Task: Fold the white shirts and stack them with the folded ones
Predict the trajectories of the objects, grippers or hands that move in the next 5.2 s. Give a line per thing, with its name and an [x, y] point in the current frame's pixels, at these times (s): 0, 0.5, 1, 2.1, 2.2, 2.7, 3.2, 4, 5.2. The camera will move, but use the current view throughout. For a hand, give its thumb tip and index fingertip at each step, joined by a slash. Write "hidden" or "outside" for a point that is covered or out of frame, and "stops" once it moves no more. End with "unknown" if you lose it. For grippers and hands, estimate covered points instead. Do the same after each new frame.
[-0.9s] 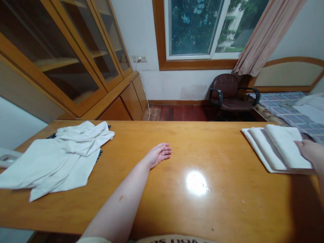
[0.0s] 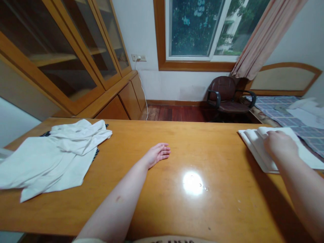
folded white shirt: [295, 145] [290, 144] [284, 143] [281, 148] stops
white collared long-sleeve shirt: [59, 155] [59, 155] [59, 155] [59, 155] [59, 155] [59, 155] [55, 156] [92, 159] [121, 156]
black striped shirt: [96, 153] [96, 153] [96, 153] [96, 153] [96, 153] [96, 153] [96, 153] [67, 143] [65, 162]
left hand: [165, 146]/[167, 146] [165, 146]/[167, 146] [165, 146]/[167, 146] [166, 146]/[167, 146] [165, 146]/[167, 144] [109, 137]/[108, 133] [96, 147]/[75, 143] [138, 143]/[134, 141] [105, 159]/[103, 155]
right hand: [268, 139]/[268, 137] [273, 139]/[271, 138] [266, 127]/[274, 127] [197, 147]/[200, 140] [190, 146]/[194, 137] [190, 144]/[195, 136] [190, 145]/[195, 137] [191, 145]/[195, 137] [178, 160]/[176, 145]

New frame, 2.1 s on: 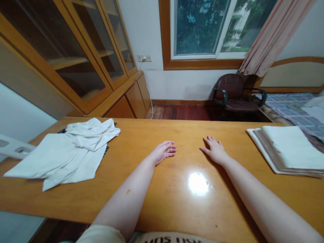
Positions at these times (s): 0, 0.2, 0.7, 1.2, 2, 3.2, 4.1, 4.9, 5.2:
white collared long-sleeve shirt: [72, 151] [72, 151] [72, 151] [71, 150] [106, 152] [131, 150] [143, 158] [163, 156] [164, 157]
black striped shirt: [106, 149] [106, 149] [106, 149] [106, 149] [82, 137] [82, 154] [86, 152] [86, 152] [98, 156]
left hand: [171, 143]/[173, 143] [171, 143]/[172, 142] [118, 134]/[117, 130] [106, 143]/[88, 139] [145, 139]/[141, 138] [116, 153]/[114, 150] [113, 157]/[111, 156] [181, 177]/[186, 172] [130, 157]/[121, 159]
right hand: [203, 146]/[206, 139] [196, 144]/[199, 136] [196, 142]/[201, 135] [196, 143]/[201, 135] [197, 143]/[201, 135] [184, 157]/[182, 143] [184, 157]/[180, 152] [185, 158]/[183, 155] [191, 150]/[191, 150]

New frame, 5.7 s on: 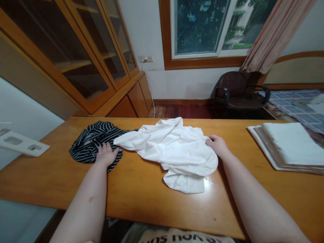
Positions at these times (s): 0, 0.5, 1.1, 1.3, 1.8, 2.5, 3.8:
black striped shirt: [95, 143] [89, 147] stops
left hand: [118, 147]/[106, 143] [140, 139]/[136, 131] [140, 156]/[137, 163] [141, 170]/[135, 175] [164, 130]/[158, 121] [156, 131]/[157, 129] [163, 127]/[160, 128]
right hand: [208, 142]/[206, 142] [209, 139]/[208, 139] [218, 134]/[219, 134] [212, 136]/[213, 137] [207, 135]/[210, 132] [209, 134]/[209, 131] [206, 137]/[207, 136]

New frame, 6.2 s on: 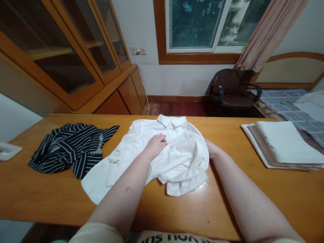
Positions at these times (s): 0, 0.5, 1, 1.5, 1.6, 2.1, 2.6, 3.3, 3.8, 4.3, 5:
left hand: [167, 143]/[167, 143] [157, 139]/[157, 138] [173, 157]/[171, 139] [170, 160]/[170, 139] [170, 160]/[170, 139] unknown
right hand: [192, 142]/[189, 142] [212, 128]/[208, 129] [202, 134]/[199, 133] [214, 128]/[211, 129] [210, 129]/[206, 131] [210, 134]/[213, 139] [239, 153]/[245, 153] unknown

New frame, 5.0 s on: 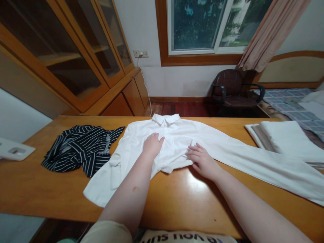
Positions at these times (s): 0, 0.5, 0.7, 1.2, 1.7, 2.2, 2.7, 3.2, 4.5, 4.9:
white collared long-sleeve shirt: [164, 147] [166, 148] [166, 149] [172, 151] [174, 152] [175, 152] [175, 154] [175, 154] hidden [172, 154]
left hand: [164, 137]/[160, 134] [162, 142]/[159, 134] [162, 142]/[158, 134] [170, 145]/[165, 136] [155, 137]/[154, 132] [170, 153]/[168, 142] [171, 152]/[165, 138] [138, 158]/[135, 163] unknown
right hand: [193, 163]/[185, 162] [209, 161]/[205, 164] [210, 164]/[206, 167] [197, 157]/[195, 144] [201, 158]/[197, 145] [197, 155]/[195, 144] [171, 147]/[171, 138] [170, 148]/[170, 138] unknown

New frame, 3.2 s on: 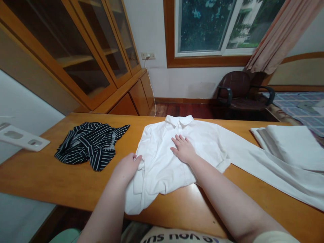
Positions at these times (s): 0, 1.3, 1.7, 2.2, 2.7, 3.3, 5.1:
white collared long-sleeve shirt: [177, 154] hidden [174, 154] [174, 155] [174, 154] [173, 149] [171, 145]

